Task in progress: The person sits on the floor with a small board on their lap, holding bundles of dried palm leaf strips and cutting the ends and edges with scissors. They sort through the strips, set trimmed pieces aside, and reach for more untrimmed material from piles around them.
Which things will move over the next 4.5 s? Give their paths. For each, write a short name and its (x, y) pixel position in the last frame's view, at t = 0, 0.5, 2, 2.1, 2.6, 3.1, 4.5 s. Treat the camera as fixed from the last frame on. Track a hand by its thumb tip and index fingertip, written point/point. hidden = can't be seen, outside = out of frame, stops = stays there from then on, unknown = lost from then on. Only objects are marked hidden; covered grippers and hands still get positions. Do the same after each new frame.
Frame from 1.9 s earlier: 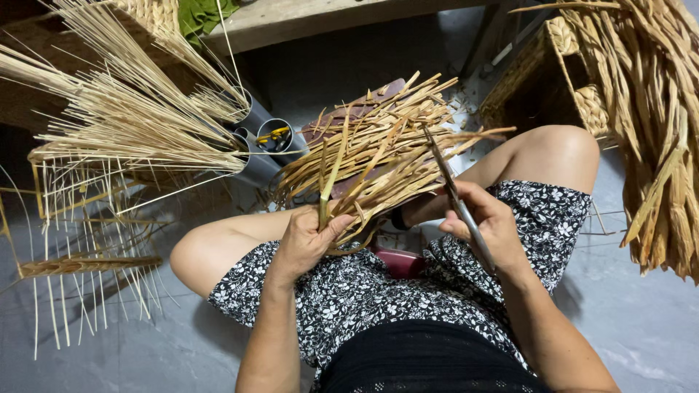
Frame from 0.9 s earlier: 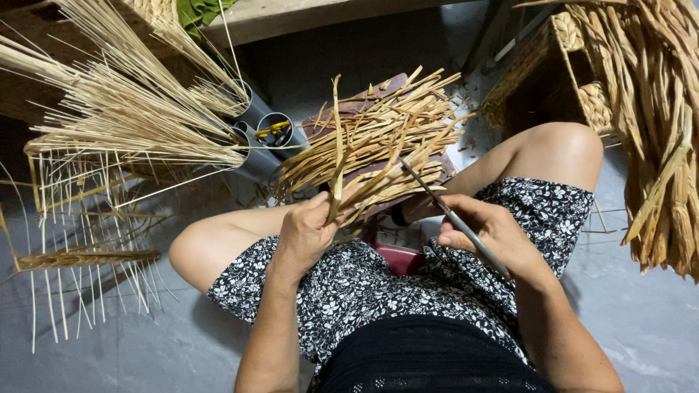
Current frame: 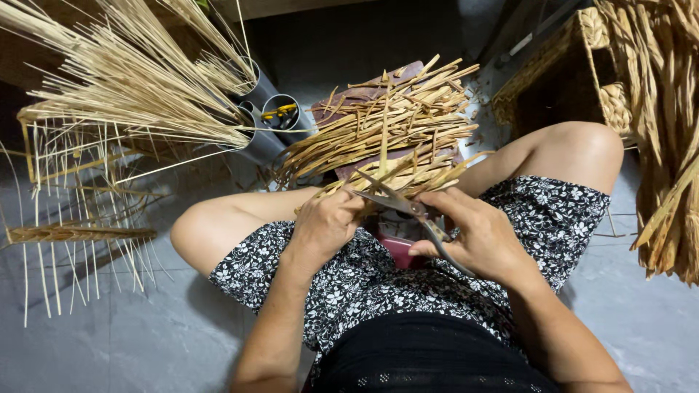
metal scissors: (413, 211) (532, 158) (421, 183) (419, 177) (441, 191) (399, 187) (401, 206)
bundle of long dried leaf strips: (371, 183) (361, 188) (342, 223) (342, 220) (302, 212) (306, 216) (303, 219)
left hand: (358, 216)/(360, 209) (333, 211)/(337, 191) (310, 248)/(324, 234) (306, 243)/(322, 223) (255, 191)/(269, 168) (275, 203)/(295, 183) (274, 200)/(292, 181)
right hand: (411, 250)/(423, 196) (518, 186)/(501, 165) (419, 201)/(410, 198) (414, 196)/(408, 192) (438, 209)/(421, 198) (396, 203)/(379, 193) (401, 220)/(388, 216)

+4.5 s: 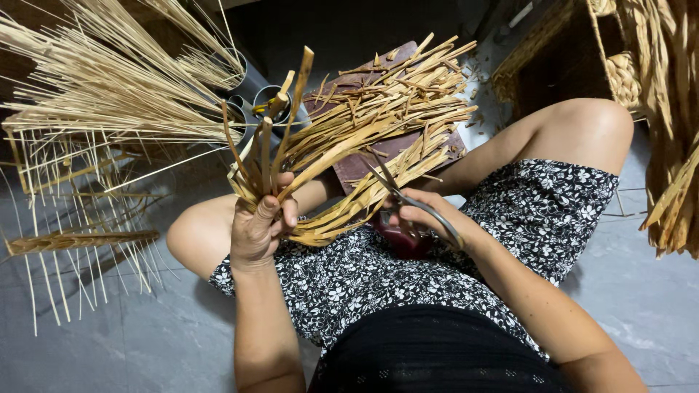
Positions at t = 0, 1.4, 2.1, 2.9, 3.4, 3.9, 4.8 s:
metal scissors: (400, 196) (388, 121) stops
bundle of long dried leaf strips: (300, 216) (283, 213) (273, 193) (631, 30) (680, 150) outside hidden
left hand: (269, 199)/(287, 177) (250, 194)/(262, 150) (168, 102)/(214, 47) outside (494, 18)/outside (324, 108)/(326, 92) (351, 159)/(341, 116)
right hand: (400, 211)/(388, 206) (390, 142)/(397, 120) (306, 264)/(284, 229) (640, 185)/(636, 164) (692, 158)/outside outside (404, 155)/(405, 136)

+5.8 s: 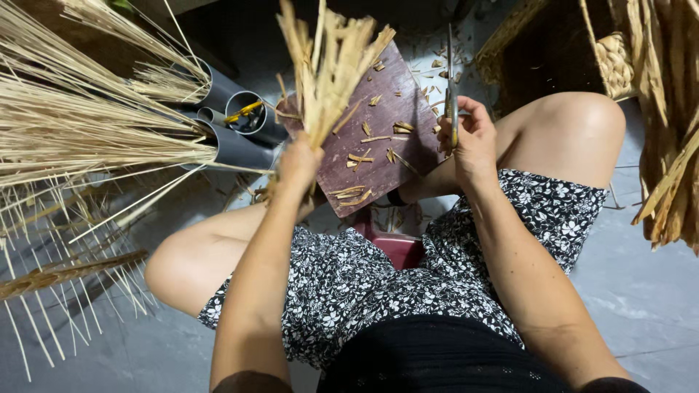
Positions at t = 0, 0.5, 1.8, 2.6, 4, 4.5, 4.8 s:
metal scissors: (451, 96) (462, 90) (475, 90) (473, 102) (449, 131) (420, 153) (421, 150)
pile of dried leaf strips: (320, 104) (387, 175) (364, 125) (349, 130) stops
left hand: (321, 150)/(307, 139) (385, 197)/(379, 179) (356, 155)/(352, 142) (363, 156)/(359, 148) (392, 152)/(390, 135) (398, 152)/(395, 135) (402, 152)/(398, 133)
right hand: (444, 118)/(454, 101) (454, 113)/(464, 94) (459, 124)/(478, 94) (453, 120)/(454, 99) (420, 155)/(438, 114) (396, 184)/(418, 140) (399, 181)/(422, 139)

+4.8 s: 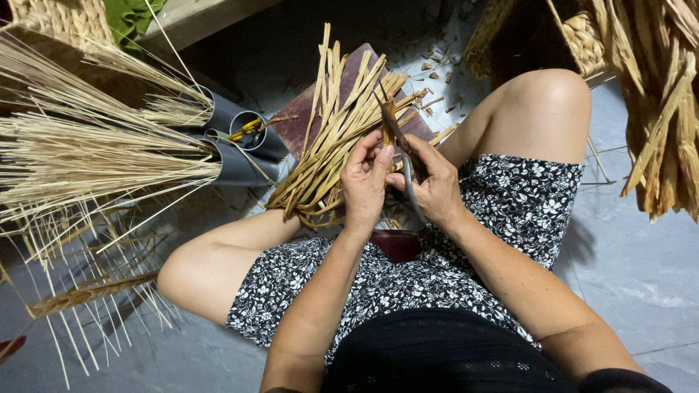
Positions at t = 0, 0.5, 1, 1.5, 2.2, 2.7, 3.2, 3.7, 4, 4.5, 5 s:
metal scissors: (400, 144) (449, 127) (450, 130) (486, 110) (467, 113) (437, 130) (410, 147) (416, 143) (454, 128) (463, 122) (424, 137)
small bunch of dried leaf strips: (387, 131) (388, 133) (378, 132) (378, 157) (380, 167) (377, 145) (375, 135) (382, 133) (350, 115) (361, 115) (349, 116)
left hand: (389, 150)/(384, 133) (386, 149)/(388, 133) (382, 146)/(389, 135) (410, 170)/(398, 156) (395, 179)/(392, 174) (393, 150)/(392, 144) (389, 141)/(388, 139) (396, 140)/(395, 137) (362, 118)/(366, 125) (374, 125)/(362, 113) (363, 121)/(354, 124)
right hand: (387, 177)/(406, 136) (424, 143)/(435, 120) (428, 141)/(439, 117) (465, 123)/(471, 103) (432, 137)/(448, 104) (415, 147)/(424, 119) (395, 170)/(408, 135) (402, 162)/(408, 141) (432, 138)/(436, 126) (442, 133)/(444, 124) (405, 151)/(416, 131)

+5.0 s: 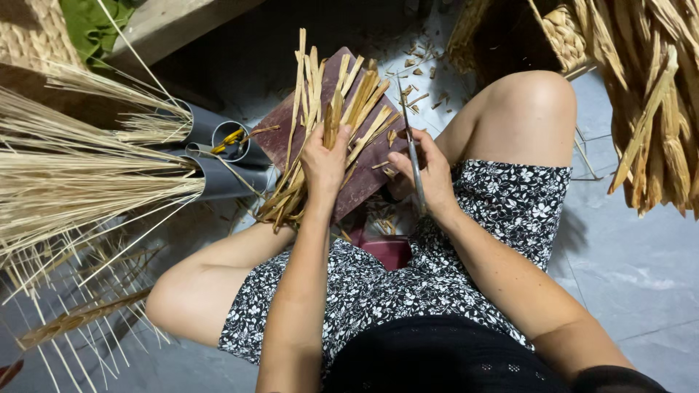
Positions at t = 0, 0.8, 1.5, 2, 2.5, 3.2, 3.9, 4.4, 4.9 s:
metal scissors: (410, 140) (399, 140) (444, 119) (450, 118) (406, 142) (396, 145) (438, 122) (418, 131) (395, 142)
small bunch of dried leaf strips: (332, 122) (369, 146) (381, 131) (384, 136) (344, 135) (365, 140) (352, 123) (345, 126) (355, 138)
left hand: (347, 127)/(338, 130) (376, 152)/(370, 131) (386, 145)/(375, 139) (382, 157)/(374, 149) (356, 145)/(358, 138) (375, 150)/(375, 144) (367, 138)/(350, 135) (356, 139)/(349, 140) (364, 154)/(365, 152)
right hand: (392, 155)/(401, 134) (382, 162)/(394, 134) (425, 129)/(425, 123) (438, 126)/(433, 113) (386, 159)/(400, 130) (382, 163)/(389, 141) (423, 130)/(420, 123) (403, 140)/(404, 131) (380, 163)/(393, 135)

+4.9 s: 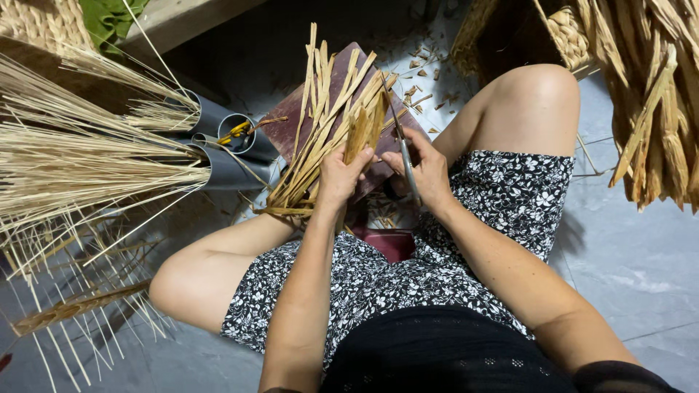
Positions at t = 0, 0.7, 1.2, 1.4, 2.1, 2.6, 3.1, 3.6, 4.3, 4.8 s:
metal scissors: (401, 138) (399, 136) (406, 142) (427, 129) (441, 119) (406, 134) (404, 139) (406, 135) (438, 119) (436, 122)
small bunch of dried leaf strips: (360, 133) (368, 131) (372, 129) (358, 118) (374, 124) (352, 120) (370, 125) (376, 122) (376, 108) (382, 106)
left hand: (369, 149)/(370, 147) (379, 146)/(376, 143) (382, 146)/(379, 144) (368, 131)/(367, 134) (380, 139)/(368, 132) (365, 133)/(359, 130) (381, 139)/(373, 131) (384, 136)/(375, 130) (384, 129)/(367, 122) (379, 128)/(368, 120)
right hand: (385, 158)/(398, 131) (379, 160)/(400, 129) (389, 155)/(397, 136) (409, 139)/(415, 129) (425, 127)/(424, 122) (390, 150)/(399, 136) (388, 151)/(396, 137) (391, 149)/(395, 139) (423, 127)/(420, 126) (422, 131)/(420, 125)

